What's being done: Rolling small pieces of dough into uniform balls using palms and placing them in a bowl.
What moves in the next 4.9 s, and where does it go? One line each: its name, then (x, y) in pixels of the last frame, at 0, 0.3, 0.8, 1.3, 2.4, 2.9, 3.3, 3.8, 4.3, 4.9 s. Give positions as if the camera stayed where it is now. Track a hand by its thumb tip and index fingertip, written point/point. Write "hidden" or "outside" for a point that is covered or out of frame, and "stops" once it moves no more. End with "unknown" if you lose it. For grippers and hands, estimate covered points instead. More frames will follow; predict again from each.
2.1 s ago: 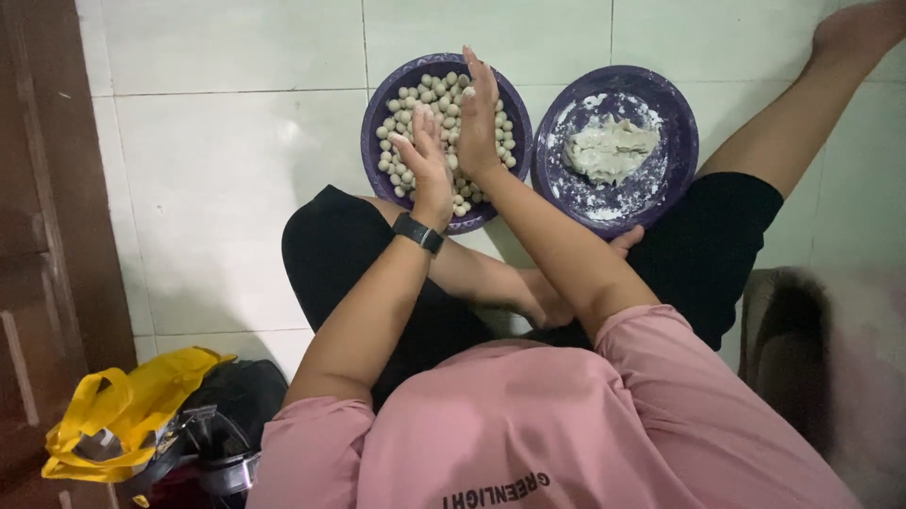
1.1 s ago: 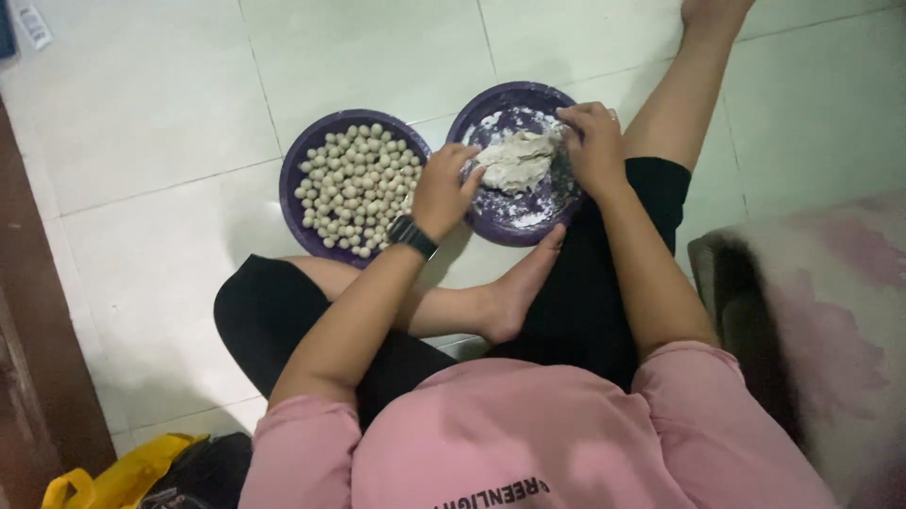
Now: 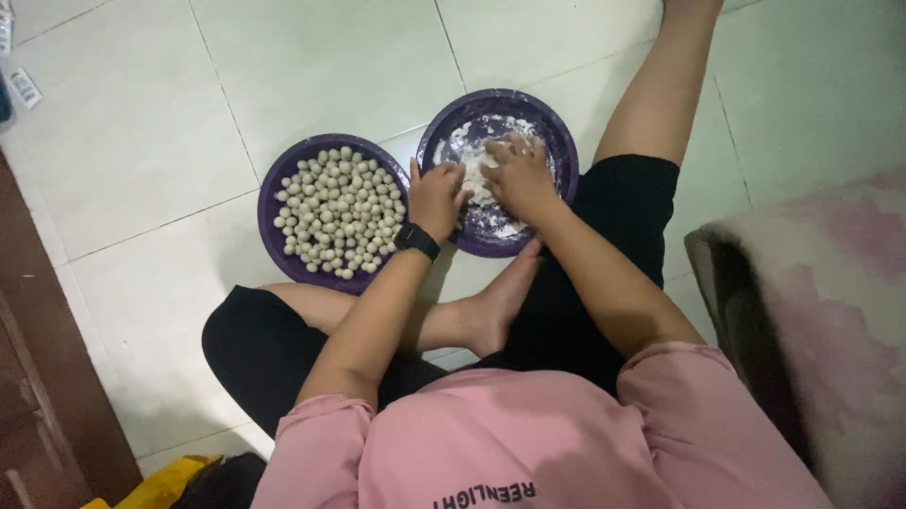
large lump of dough: (484, 173) (480, 172) (484, 170) (482, 174) (493, 177) (499, 212) stops
small dough piece: hidden hidden hidden (468, 153) (476, 156) (477, 184) (482, 209) (482, 227) (460, 224) (422, 233)
left hand: (470, 189)/(462, 170) (457, 174)/(455, 166) (463, 166)/(453, 170) (463, 164)/(459, 157) (474, 168)/(458, 154) (467, 187)/(465, 181) (474, 201)/(454, 175) (471, 216)/(445, 177) (456, 227)/(428, 189) (419, 234)/(389, 194)
right hand: (488, 185)/(484, 172) (480, 169)/(473, 156) (476, 167)/(477, 156) (470, 155)/(477, 150) (485, 156)/(488, 150) (482, 186)/(484, 174) (481, 222)/(485, 204) (489, 236)/(492, 212) (473, 243)/(472, 226) (426, 254)/(419, 237)

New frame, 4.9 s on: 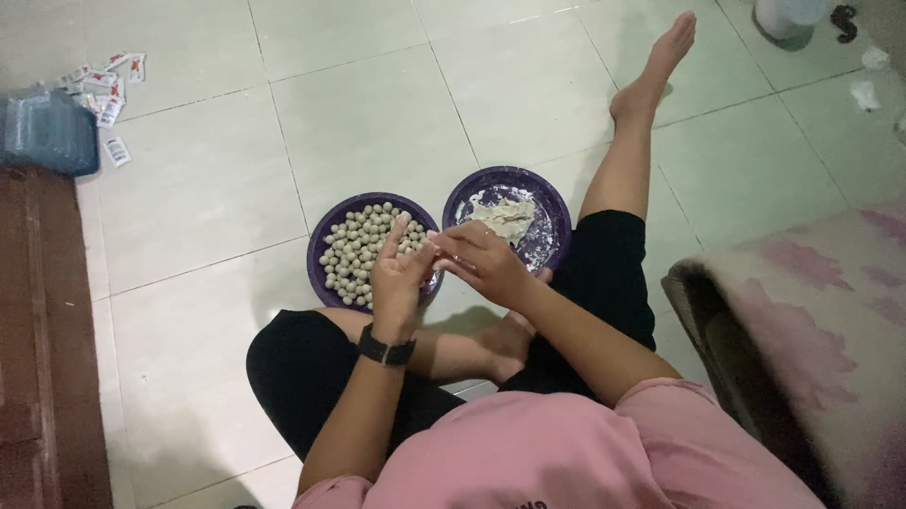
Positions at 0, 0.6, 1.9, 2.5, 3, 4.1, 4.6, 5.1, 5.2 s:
small dough piece: (433, 245) (401, 239) hidden hidden hidden (442, 237) stops
left hand: (429, 248)/(402, 220) (382, 188)/(377, 161) (396, 213)/(398, 169) (404, 211)/(380, 179) (363, 219)/(366, 168) (398, 251)/(388, 170) (405, 246)/(384, 165) (391, 264)/(382, 170) (399, 263)/(392, 176)
right hand: (438, 256)/(434, 239) (402, 243)/(390, 212) (412, 249)/(373, 191) (454, 221)/(432, 154) (436, 214)/(418, 152) (463, 208)/(441, 137) (447, 216)/(431, 174) (472, 208)/(436, 146) (478, 195)/(437, 128)

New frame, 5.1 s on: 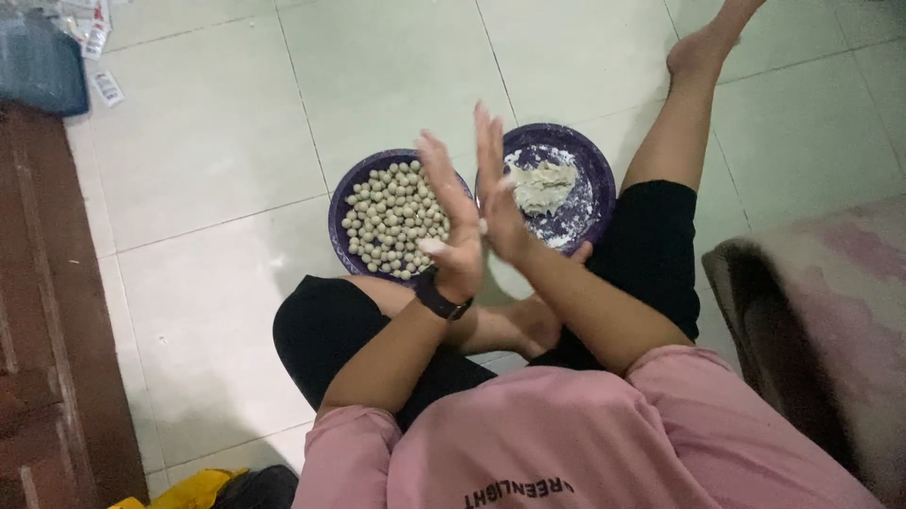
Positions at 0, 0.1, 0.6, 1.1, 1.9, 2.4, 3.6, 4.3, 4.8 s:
small dough piece: (483, 226) (485, 224) (476, 239) (487, 233) (474, 245) (473, 242) (500, 251) (527, 302) (538, 281)
left hand: (430, 249)/(419, 142) (439, 248)/(430, 149) (420, 240)/(408, 146) (429, 253)/(423, 158) (423, 246)/(414, 158) (414, 249)/(400, 157) (446, 252)/(445, 173) (462, 267)/(459, 172) (475, 279)/(464, 190)
right hand: (518, 189)/(478, 114) (528, 176)/(481, 93) (522, 208)/(493, 126) (525, 202)/(494, 108) (507, 222)/(473, 130) (488, 230)/(468, 141) (541, 231)/(504, 130) (563, 279)/(532, 167) (589, 272)/(546, 156)

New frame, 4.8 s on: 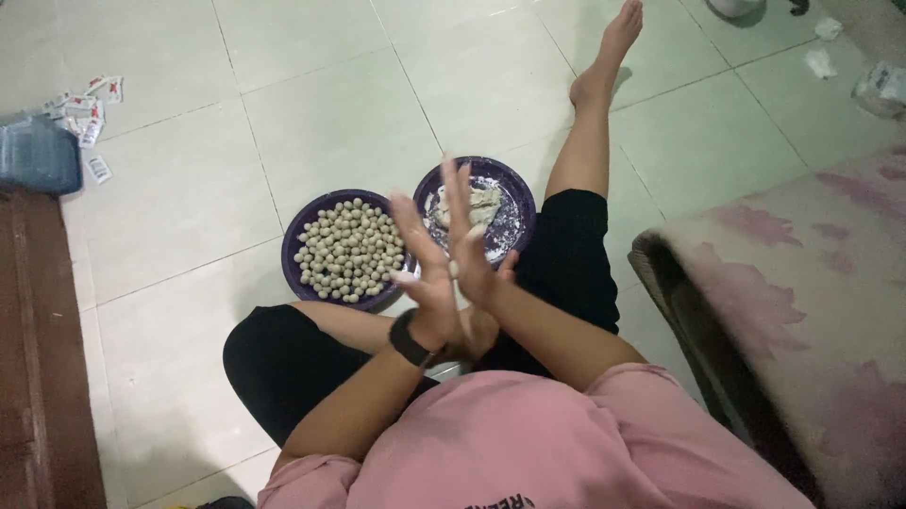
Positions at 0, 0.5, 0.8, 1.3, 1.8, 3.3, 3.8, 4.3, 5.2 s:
small dough piece: (453, 269) (447, 278) (457, 273) (455, 274) (457, 276) (451, 284) (471, 273) (455, 282) (473, 272)
left hand: (396, 272)/(387, 200) (395, 273)/(396, 204) (401, 282)/(397, 194) (402, 289)/(392, 198) (411, 290)/(399, 203) (417, 278)/(391, 192) (431, 289)/(411, 197) (408, 278)/(392, 195) (425, 272)/(424, 198)
right hand: (483, 248)/(444, 160) (485, 270)/(438, 180) (498, 245)/(446, 148) (489, 249)/(446, 154) (488, 267)/(437, 169) (514, 285)/(484, 178) (509, 258)/(474, 153) (509, 292)/(468, 185) (502, 257)/(471, 159)

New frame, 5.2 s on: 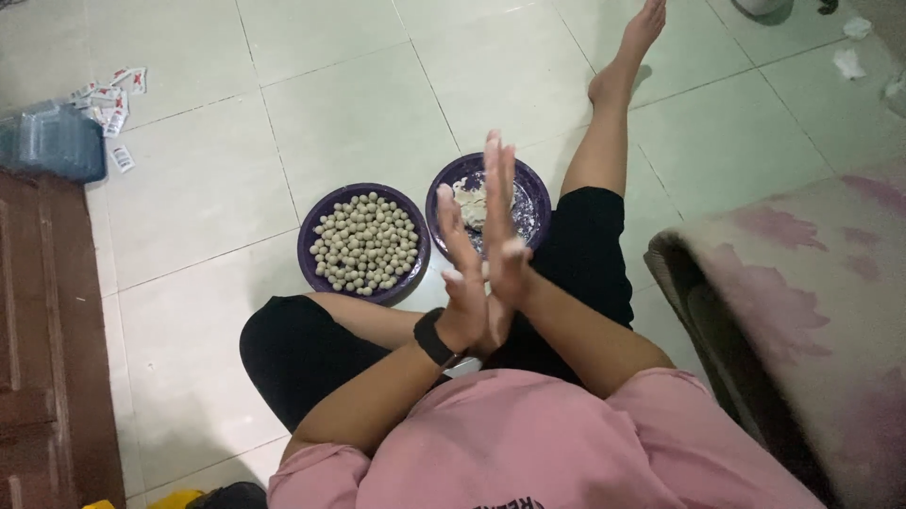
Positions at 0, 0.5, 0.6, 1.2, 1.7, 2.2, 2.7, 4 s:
small dough piece: (486, 270) (464, 278) (479, 271) (470, 274) (474, 271) (478, 255) (469, 262) (458, 254)
left hand: (438, 268)/(438, 195) (412, 272)/(398, 188) (432, 276)/(417, 196) (416, 279)/(410, 192) (425, 275)/(412, 183) (425, 261)/(423, 180) (418, 256)/(425, 174) (401, 258)/(413, 176)
right hand: (515, 255)/(487, 156) (488, 287)/(448, 210) (496, 280)/(457, 201) (492, 250)/(460, 159) (498, 270)/(467, 172) (515, 248)/(477, 153) (517, 251)/(475, 152) (499, 230)/(462, 137)

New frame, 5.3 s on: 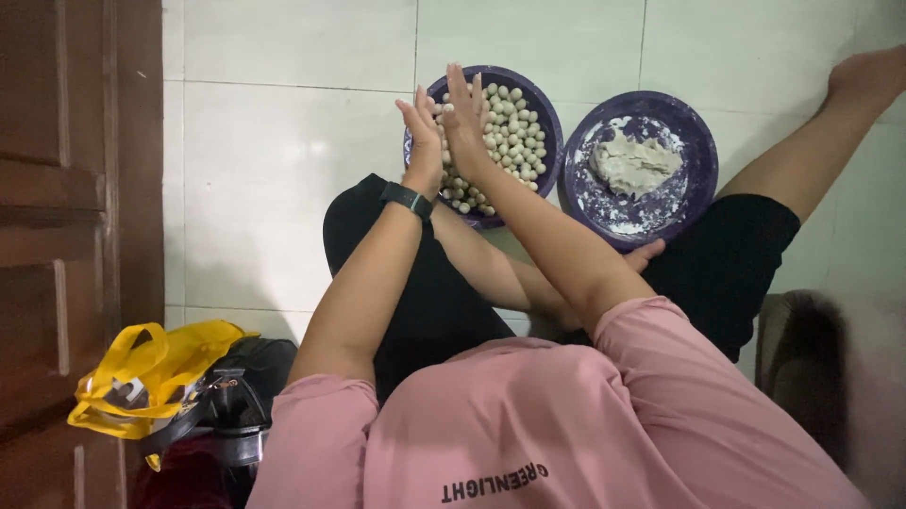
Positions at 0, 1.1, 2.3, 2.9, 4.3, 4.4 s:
large lump of dough: (636, 164) (631, 171) (608, 172) (625, 180) (659, 182) (659, 182)
small dough piece: hidden hidden hidden (632, 157) (631, 204) (627, 204)
left hand: (398, 107)/(422, 85) (603, 164)/(607, 145) (600, 158)/(593, 159) (621, 160)/(621, 152) (632, 210)/(618, 159) (624, 210)/(622, 162)
right hand: (444, 111)/(448, 70) (670, 165)/(669, 158) (614, 162)/(618, 161) (638, 164)/(643, 159) (644, 221)/(650, 200) (640, 213)/(640, 200)

